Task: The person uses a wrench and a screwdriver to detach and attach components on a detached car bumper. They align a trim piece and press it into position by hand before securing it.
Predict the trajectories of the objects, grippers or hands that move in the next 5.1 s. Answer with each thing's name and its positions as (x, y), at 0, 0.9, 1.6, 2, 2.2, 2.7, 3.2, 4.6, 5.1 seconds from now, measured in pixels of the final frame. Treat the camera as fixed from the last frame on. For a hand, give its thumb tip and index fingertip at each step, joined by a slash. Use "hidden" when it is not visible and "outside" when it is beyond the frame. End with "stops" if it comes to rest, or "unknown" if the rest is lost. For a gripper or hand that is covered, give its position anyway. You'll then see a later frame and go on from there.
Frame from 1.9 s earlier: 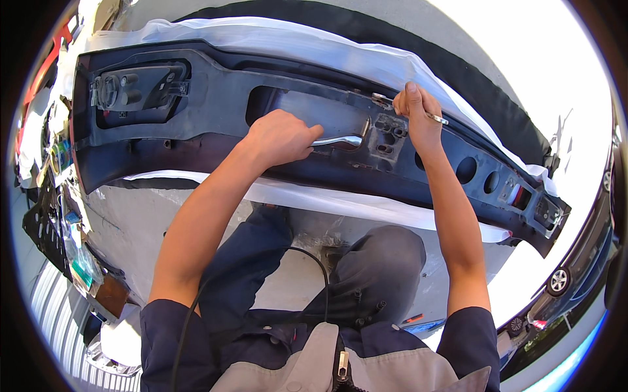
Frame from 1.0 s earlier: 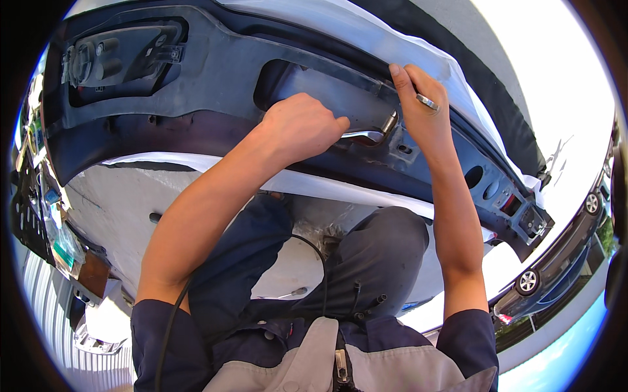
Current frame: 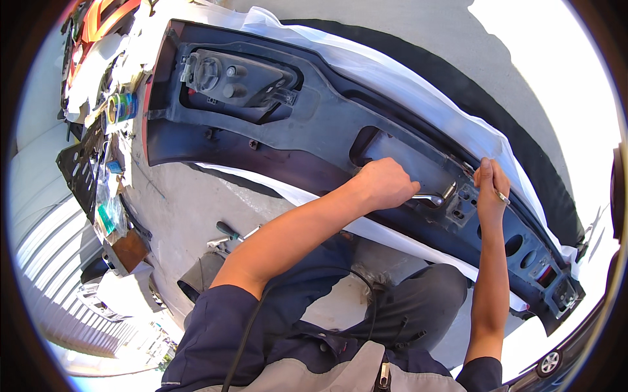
ratchet wrench with black and orange grip: (419, 197) (394, 171) (395, 165) (389, 171) (376, 161) (334, 165) (482, 283) (392, 314) hidden
silver combination wrench: (488, 184) (511, 220) (523, 286) (516, 285) (517, 291) (499, 273) (498, 306) hidden hidden
small rusty fastener: hidden hidden hidden hidden hidden hidden (451, 364) (438, 324) (512, 325)
left hand: (398, 193)/(403, 188) (385, 180)/(390, 166) (386, 171)/(384, 159) (383, 184)/(378, 168) (372, 173)/(367, 157) (328, 215)/(323, 207) (544, 291)/(550, 258) (425, 260)/(431, 242) (504, 282)/(501, 270)
right hand: (485, 158)/(481, 180) (529, 204)/(508, 216) (539, 271)/(516, 283) (531, 270)/(509, 275) (530, 277)/(510, 281) (502, 275)/(502, 270) (483, 304)/(485, 306) (440, 317)/(442, 318) (500, 282)/(506, 275)

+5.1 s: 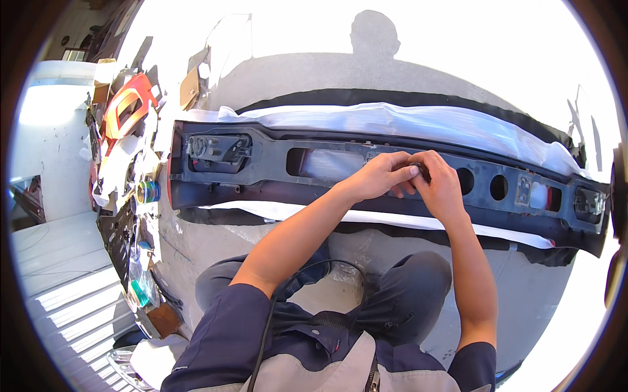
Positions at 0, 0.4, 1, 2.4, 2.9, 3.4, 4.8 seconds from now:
red bumper with dark metal backing: (397, 181) (397, 181) (397, 181) (398, 185) (397, 172) (392, 176) (400, 145)
small rusty fastener: (420, 170) (353, 153) (427, 158) hidden hidden hidden hidden
left hand: (416, 167)/(421, 170) (372, 149)/(376, 153) (310, 131)/(312, 126) (328, 120)/(324, 121) (328, 124)/(323, 124) (335, 128)/(330, 126) (352, 91)/(344, 92)
right hand: (414, 171)/(414, 162) (368, 154)/(364, 145) (431, 151)/(427, 158) (430, 212)/(434, 212) (474, 163)/(466, 161) (474, 141)/(468, 144) (487, 133)/(481, 132)

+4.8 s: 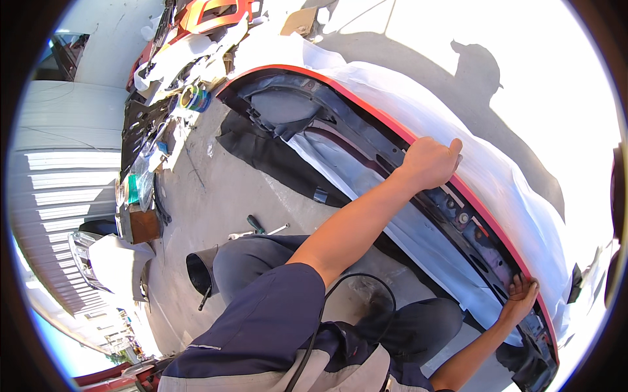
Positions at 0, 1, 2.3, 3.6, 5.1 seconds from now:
red bumper with dark metal backing: (461, 230) (448, 229) (434, 219) (433, 223) (465, 226)
left hand: (458, 160)/(448, 153) (451, 141)/(443, 135) (315, 88)/(308, 82) (311, 86)/(308, 80) (283, 60)/(276, 52)
right hand: (535, 284)/(532, 277) (471, 229)/(468, 229) (482, 230)/(481, 227) (481, 230)/(481, 228) (453, 202)/(458, 205)

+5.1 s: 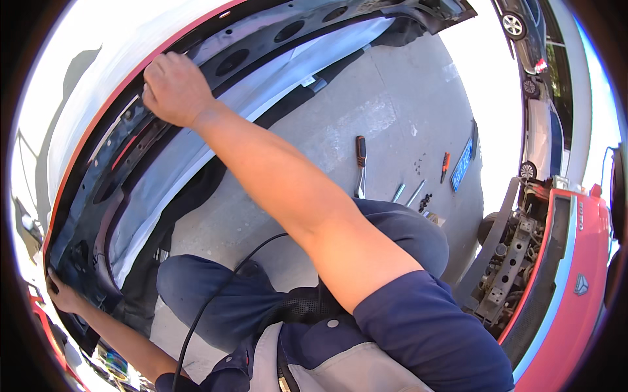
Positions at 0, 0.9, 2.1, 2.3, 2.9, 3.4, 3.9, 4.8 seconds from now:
red bumper with dark metal backing: (201, 64) (234, 41) (167, 98) (159, 101) (207, 61) (175, 56) (216, 56) (130, 134)
small rusty fastener: hidden hidden hidden hidden (354, 157) (351, 185) (351, 185) hidden
right hand: (153, 80)/(157, 73) (135, 74)/(138, 58) (173, 72)/(178, 64) (169, 74)/(173, 67) (346, 155)/(345, 154) (376, 223)/(377, 220) (370, 238)/(376, 229) unknown

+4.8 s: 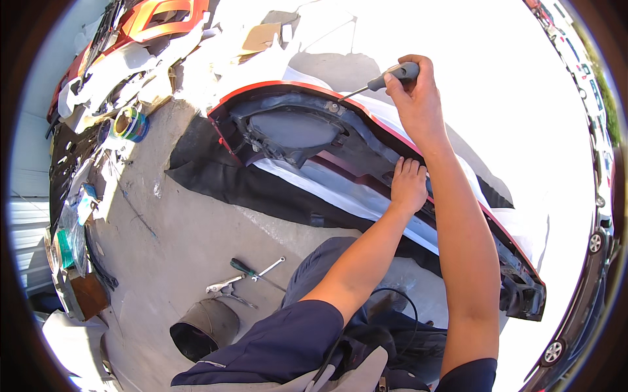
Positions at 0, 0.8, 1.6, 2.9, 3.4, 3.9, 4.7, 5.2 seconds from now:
red bumper with dark metal backing: (427, 191) (431, 189) (439, 197) (439, 196) (440, 198) (437, 199) (439, 197) (447, 206)
screwdriver with dark gray handle: (381, 82) (347, 75) (350, 79) (348, 77) (347, 76) (346, 77) (343, 78) (353, 78)
right hand: (387, 76)/(402, 65) (348, 59)/(361, 44) (354, 57)/(364, 50) (358, 58)/(368, 50) (352, 59)/(362, 52) (353, 62)/(363, 52) (355, 58)/(370, 57) (353, 64)/(361, 58)

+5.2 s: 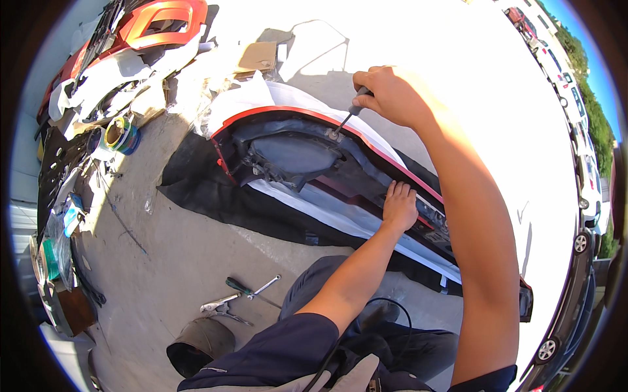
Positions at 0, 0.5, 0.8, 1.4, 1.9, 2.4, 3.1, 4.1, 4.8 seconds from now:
red bumper with dark metal backing: (432, 220) (428, 220) (429, 219) (428, 217) (437, 225) (441, 225) (441, 228) (436, 229) (444, 227)
screwdriver with dark gray handle: (355, 109) (346, 105) (348, 104) (356, 104) (344, 105) (331, 67) (454, 331) hidden hidden
left hand: (410, 200)/(410, 191) (410, 198)/(409, 190) (408, 199)/(408, 188) (410, 199)/(409, 189) (407, 202)/(406, 188) (404, 205)/(406, 187) (389, 197)/(396, 181) (382, 196)/(395, 182) (387, 202)/(400, 186)
right hand: (352, 93)/(359, 87) (348, 93)/(359, 81) (354, 97)/(366, 87) (344, 82)/(355, 81) (345, 61)/(349, 82) (328, 56)/(332, 73) (452, 319)/(447, 327) (400, 353)/(401, 355) (471, 309)/(477, 299)

